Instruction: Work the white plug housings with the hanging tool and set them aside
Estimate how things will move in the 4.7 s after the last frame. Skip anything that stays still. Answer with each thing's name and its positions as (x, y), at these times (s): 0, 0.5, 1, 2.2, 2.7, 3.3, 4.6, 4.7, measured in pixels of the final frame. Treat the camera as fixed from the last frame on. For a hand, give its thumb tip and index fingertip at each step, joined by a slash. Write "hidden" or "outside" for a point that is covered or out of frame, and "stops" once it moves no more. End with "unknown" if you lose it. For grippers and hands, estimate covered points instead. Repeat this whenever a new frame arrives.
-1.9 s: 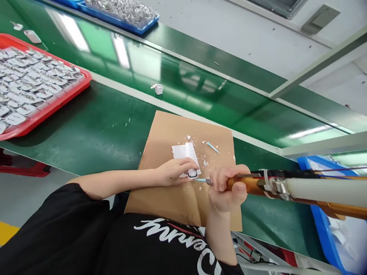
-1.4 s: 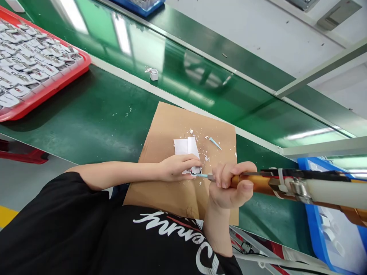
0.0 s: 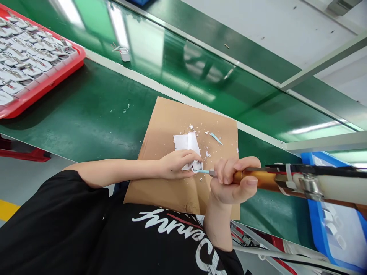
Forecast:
orange hanging glue dispenser with blue tip: (298, 183) (300, 182) (301, 183) (306, 184) (294, 183) (306, 175) (306, 157) (307, 154)
white plug housing: (196, 166) (197, 166) (197, 166) (209, 100) (196, 95) (136, 72) stops
left hand: (194, 171)/(202, 163) (194, 172)/(200, 161) (196, 175)/(200, 161) (204, 105)/(203, 97) (196, 97)/(193, 78) (175, 143)/(177, 130) (170, 134)/(173, 132) (165, 130)/(170, 132)
right hand: (252, 174)/(236, 172) (254, 173)/(239, 171) (254, 174)/(242, 172) (259, 178)/(242, 170) (259, 185)/(242, 177) (255, 172)/(249, 167) (263, 152)/(254, 147) (259, 150)/(250, 146)

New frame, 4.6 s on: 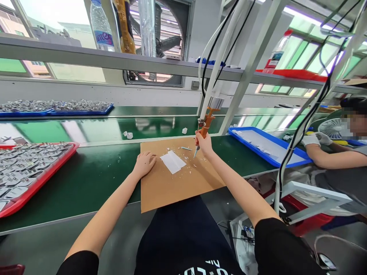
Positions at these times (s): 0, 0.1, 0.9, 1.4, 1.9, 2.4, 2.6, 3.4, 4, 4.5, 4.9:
white plug housing: (185, 131) (185, 131) (185, 131) (185, 131) (174, 124) (183, 143) (182, 145) (184, 150) stops
left hand: (155, 157)/(157, 157) (151, 157)/(155, 157) (153, 159)/(157, 158) (170, 139)/(167, 128) (167, 133)/(167, 132) (176, 157)/(182, 149) (181, 159)/(182, 149) (187, 158)/(184, 154) (187, 157)/(183, 154) (187, 159)/(185, 153) (186, 158)/(186, 150)

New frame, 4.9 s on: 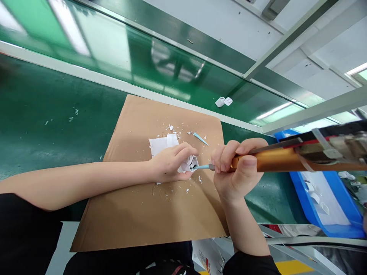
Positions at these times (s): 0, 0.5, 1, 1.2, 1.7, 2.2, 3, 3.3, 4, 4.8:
orange hanging glue dispenser with blue tip: (313, 154) (312, 154) (312, 154) (313, 152) (299, 132) (283, 129) (318, 159) (310, 152) (284, 161) (284, 162)
white plug housing: (192, 163) (192, 163) (191, 163) (192, 162) (192, 82) hidden hidden hidden hidden hidden
white plug housing: (221, 102) (221, 102) (221, 102) (221, 102) (221, 102) (235, 100) (186, 155) (186, 158) (192, 165) (192, 164)
left hand: (191, 168)/(198, 157) (191, 169)/(198, 156) (189, 168)/(196, 156) (188, 167)/(195, 154) (168, 86)/(167, 74) (186, 91)/(188, 85) (177, 157)/(182, 147) (182, 158)/(186, 153) (194, 169)/(195, 159) (194, 170)/(197, 159)
right hand: (247, 153)/(241, 154) (247, 154)/(242, 153) (247, 155)/(241, 152) (247, 152)/(240, 149) (249, 138)/(241, 138) (245, 142)/(234, 139) (250, 161)/(241, 153) (250, 151)/(242, 150) (245, 159)/(238, 154) (245, 156)/(241, 156)

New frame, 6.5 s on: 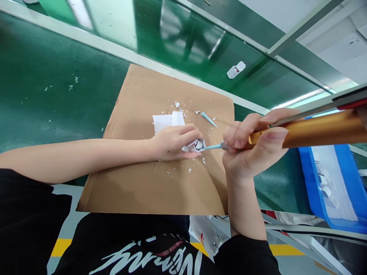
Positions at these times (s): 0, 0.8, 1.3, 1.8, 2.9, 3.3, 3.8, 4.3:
orange hanging glue dispenser with blue tip: (327, 128) (344, 101) (330, 92) (325, 94) (350, 105) outside (354, 133) (315, 128)
white plug housing: (197, 145) (206, 38) (222, 42) stops
white plug housing: (234, 72) (234, 72) (234, 72) hidden (194, 105) (190, 127) (189, 139) (191, 141)
left hand: (197, 151)/(200, 142) (176, 59)/(170, 52) unknown
right hand: (278, 122)/(266, 123) (272, 111)/(264, 111) (264, 113)/(253, 113) (271, 110)/(256, 111) (271, 114)/(261, 116) (272, 124)/(261, 122) (275, 134)/(253, 134) (266, 127)/(249, 127)

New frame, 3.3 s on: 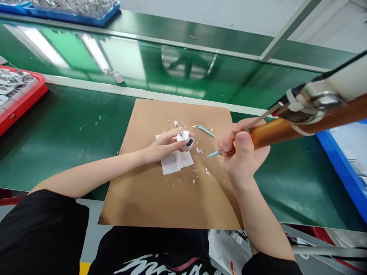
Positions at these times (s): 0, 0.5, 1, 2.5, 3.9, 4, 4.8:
orange hanging glue dispenser with blue tip: (307, 116) (279, 133) (252, 132) (247, 139) (250, 138) (250, 138) (258, 136)
white plug housing: (186, 141) (186, 151) (186, 153) (189, 155) (192, 156) (192, 157) (190, 162)
left hand: (186, 144)/(193, 137) (190, 157)/(198, 150) (190, 161)/(200, 153) (191, 163)/(205, 152) (193, 165)/(199, 159) (193, 165)/(199, 159) (191, 168)/(200, 159)
right hand: (239, 131)/(235, 130) (230, 140)/(226, 142) (220, 136)/(221, 137) (224, 136)/(231, 135) (229, 134)/(235, 134) (229, 134)/(235, 134) (235, 133)/(232, 132)

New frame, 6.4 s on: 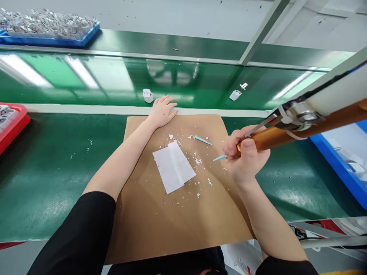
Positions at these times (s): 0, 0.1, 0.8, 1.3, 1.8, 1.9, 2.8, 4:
orange hanging glue dispenser with blue tip: (301, 124) (301, 125) (297, 127) (297, 125) (298, 126) (298, 125) (279, 127) (288, 127)
white plug housing: (236, 95) (236, 95) (236, 95) (236, 95) (236, 95) (236, 95) (199, 87) (181, 180)
left hand: (176, 111)/(177, 107) (175, 109)/(174, 110) (174, 109)/(174, 108) (174, 109)/(174, 105) (174, 110)/(174, 105) (174, 109)/(174, 106) (183, 103)/(187, 87) (182, 174)/(191, 169)
right hand: (244, 137)/(239, 137) (244, 137)/(239, 137) (243, 140)/(238, 139) (242, 140)/(239, 138) (242, 139)/(238, 138) (243, 140)/(238, 138) (236, 142)/(229, 141) (237, 142)/(233, 140)

